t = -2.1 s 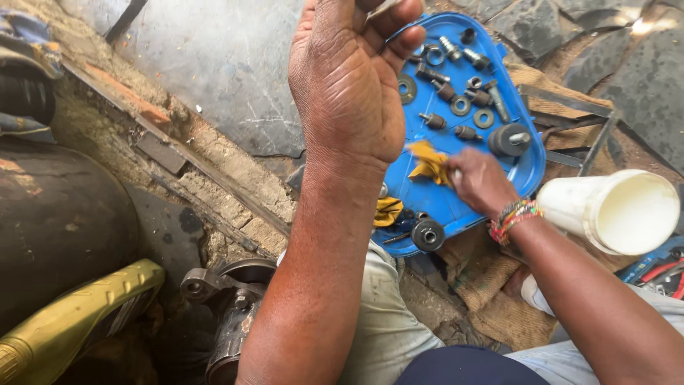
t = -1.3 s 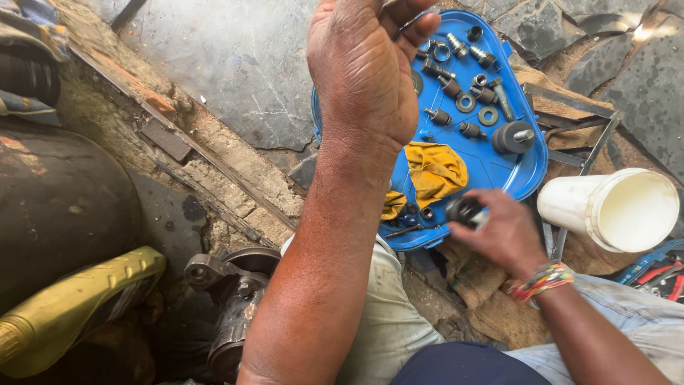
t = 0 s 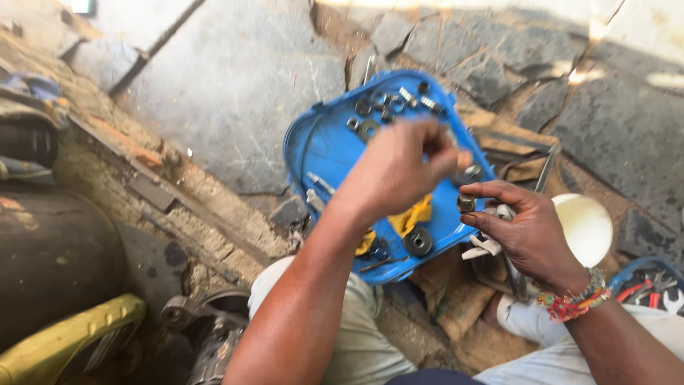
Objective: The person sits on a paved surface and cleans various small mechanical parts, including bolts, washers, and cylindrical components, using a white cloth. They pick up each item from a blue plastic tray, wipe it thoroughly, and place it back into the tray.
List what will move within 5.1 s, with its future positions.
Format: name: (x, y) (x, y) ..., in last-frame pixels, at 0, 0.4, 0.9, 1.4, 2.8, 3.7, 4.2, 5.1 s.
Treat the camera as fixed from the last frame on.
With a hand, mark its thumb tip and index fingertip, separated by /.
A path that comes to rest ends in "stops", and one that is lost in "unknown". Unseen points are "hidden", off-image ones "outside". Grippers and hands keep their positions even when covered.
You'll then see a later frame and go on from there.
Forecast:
white wiping cloth: (486, 241) (501, 194) (493, 157) (483, 161) (467, 156) (471, 178) (484, 187) (506, 186)
round steel sleeve nut: (466, 203) (448, 148) (447, 137) hidden hidden hidden hidden hidden
left hand: (463, 157)/(444, 158) (449, 143)/(447, 142) (444, 133)/(439, 133) (464, 151)/(447, 151) (456, 143)/(462, 118) (466, 143)/(483, 139) (483, 160)/(478, 149) (510, 179)/(524, 143)
right hand: (466, 220)/(462, 195) (510, 163)/(493, 136) (539, 123)/(498, 126) (500, 137)/(478, 145) (475, 165)/(463, 148) (473, 166)/(455, 157) (485, 174)/(478, 159) (503, 170)/(484, 157)

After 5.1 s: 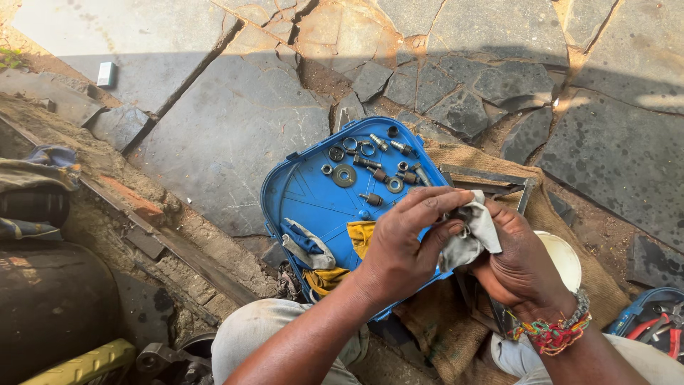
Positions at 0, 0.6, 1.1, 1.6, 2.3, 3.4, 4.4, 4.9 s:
white wiping cloth: (470, 232) (468, 217) (467, 219) (472, 203) (454, 212) (440, 239) (438, 228) (455, 261)
round steel sleeve nut: hidden (424, 195) hidden hidden (428, 208) (434, 213) (427, 218) (442, 215)
left hand: (464, 230)/(470, 198) (431, 198)/(425, 186) (449, 208)/(446, 197) (458, 228)/(453, 220) (424, 187)/(426, 197) (430, 196)/(423, 210) (426, 191)/(421, 208) (462, 230)/(454, 217)
right hand: (475, 214)/(459, 201) (476, 219)/(458, 208) (489, 201)/(461, 194) (480, 195)/(475, 189) (475, 215)/(474, 203) (441, 225)/(441, 220) (431, 237)/(437, 221) (459, 225)/(462, 214)

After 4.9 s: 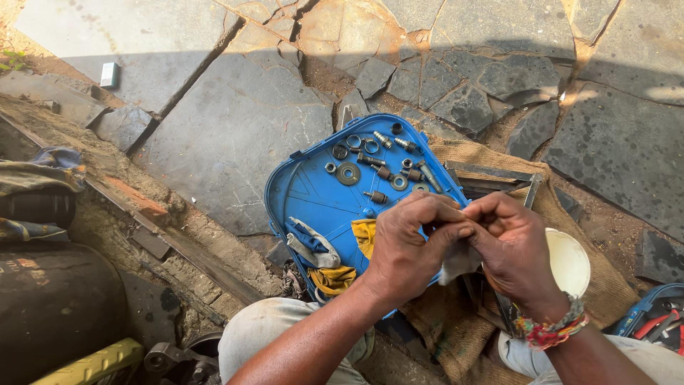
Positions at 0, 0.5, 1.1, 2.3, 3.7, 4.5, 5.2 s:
white wiping cloth: (460, 260) (466, 214) (469, 221) (450, 265) (450, 248) (463, 240) (484, 209)
round steel sleeve nut: (446, 214) (461, 211) (452, 204) (452, 224) (440, 221) (436, 206) (432, 190)
left hand: (467, 229)/(459, 215) (465, 219)/(457, 199) (456, 223)/(459, 194) (456, 235)/(461, 211) (456, 230)/(457, 212) (452, 213)/(451, 215) (418, 201)/(425, 176)
right hand: (464, 224)/(467, 212) (468, 222)/(477, 212) (466, 229)/(470, 209) (455, 227)/(448, 221) (454, 225)/(451, 227) (460, 219)/(459, 222) (493, 212)/(493, 217)

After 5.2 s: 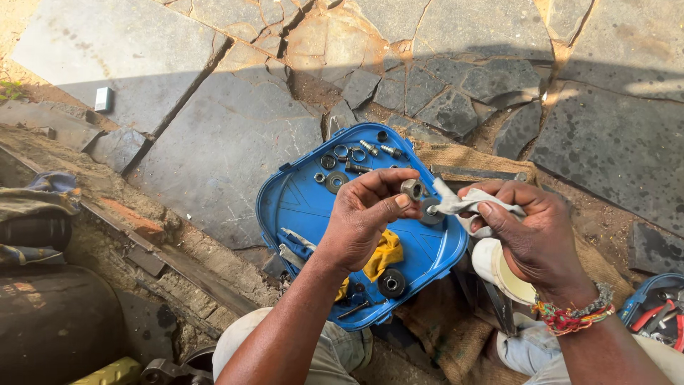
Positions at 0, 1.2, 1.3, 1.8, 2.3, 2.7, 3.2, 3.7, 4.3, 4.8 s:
white wiping cloth: (472, 205) (551, 198) (558, 198) (572, 197) (537, 196) (556, 204) (550, 201) (565, 205) (561, 210) (546, 204)
larger yellow rag: (384, 253) (384, 253) (384, 253) (384, 253) (384, 253) (384, 253) (383, 239) (381, 238) (369, 242) (351, 250)
smaller yellow rag: (342, 289) (342, 289) (342, 289) (342, 289) (338, 287) (330, 239) (334, 228) stops
twisted grey and blue rag: (296, 248) (296, 248) (296, 248) (296, 248) (303, 243) (285, 205) (291, 212) stops
round steel sleeve nut: (413, 189) (327, 198) (327, 199) (340, 198) stops
left hand: (406, 201)/(412, 177) (331, 197)/(323, 186) (331, 202)/(323, 191) (336, 185)/(333, 170) (332, 280)/(329, 257) (316, 222)/(308, 210) (389, 301)/(401, 264) (391, 309)/(401, 264) (348, 231)/(344, 222) (345, 249)/(352, 231)
right hand: (481, 208)/(482, 213) (562, 176)/(562, 175) (572, 177)/(572, 175) (587, 178)/(581, 181) (570, 180)/(564, 191) (586, 174)/(580, 192) (581, 180)/(568, 185) (598, 177)/(588, 186) (591, 182)/(576, 188) (547, 191)/(556, 193)

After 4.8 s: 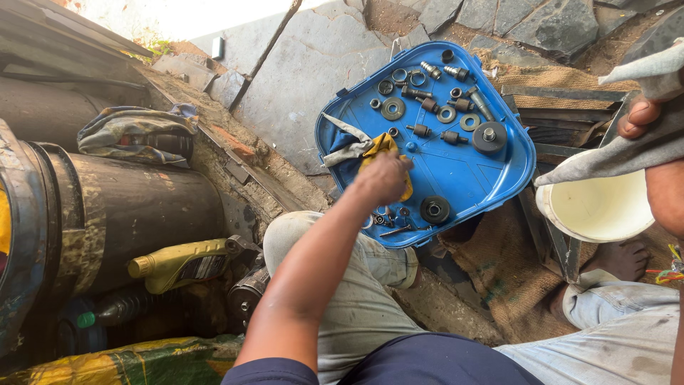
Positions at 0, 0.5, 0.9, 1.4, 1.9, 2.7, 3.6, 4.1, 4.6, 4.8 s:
white wiping cloth: (636, 137) (642, 134) (630, 135) (631, 129) (622, 129) (606, 124) (445, 141) (457, 158) (457, 148) (447, 126)
larger yellow rag: (398, 180) (414, 227) (414, 222) (390, 189) (359, 183) stops
left hand: (395, 180)/(406, 166) (416, 230)/(420, 227) (407, 218)/(406, 215) (379, 207)/(380, 201) (391, 205)/(398, 201) (416, 194)/(419, 190) (439, 145)/(433, 115) (434, 124)/(435, 125) (443, 130)/(444, 133) (450, 144)/(444, 130)
right hand: (640, 120)/(654, 123) (683, 92)/(677, 106) (659, 96)/(649, 106) (654, 88)/(639, 98) (648, 87)/(643, 90) (628, 80)/(607, 68) (462, 117)/(443, 134) (457, 122)/(449, 112) (494, 109)/(489, 110) (473, 117)/(448, 121)

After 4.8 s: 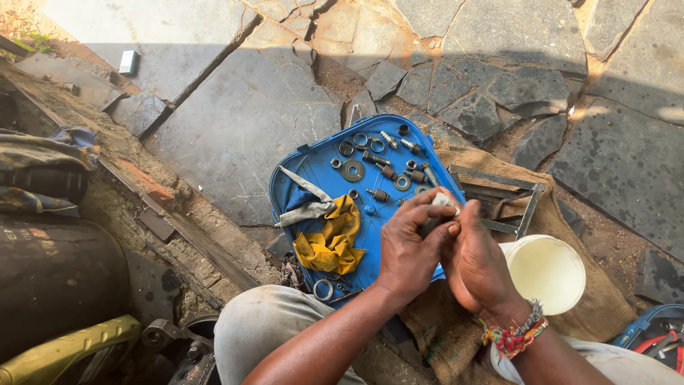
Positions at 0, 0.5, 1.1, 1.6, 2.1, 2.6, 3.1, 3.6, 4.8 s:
white wiping cloth: (444, 205) (427, 242) (435, 207) (454, 213) (444, 201) (448, 224) (446, 214) (422, 215) (424, 233)
small dark metal nut: hidden (442, 211) hidden hidden (447, 218) (456, 219) (480, 192) (452, 212) (436, 194)
left hand: (451, 226)/(447, 212) (427, 196)/(431, 194) (421, 198)/(423, 178) (446, 210)/(446, 207) (432, 206)/(435, 199) (438, 206)/(443, 211) (437, 208)/(438, 211) (445, 213)/(448, 209) (429, 197)/(429, 190)
right hand: (472, 202)/(432, 196) (447, 217)/(452, 201) (449, 218)/(453, 199) (447, 223)/(453, 207) (452, 228)/(459, 211) (464, 232)/(464, 210) (491, 201)/(479, 185) (455, 223)/(452, 206) (428, 241)/(425, 214)

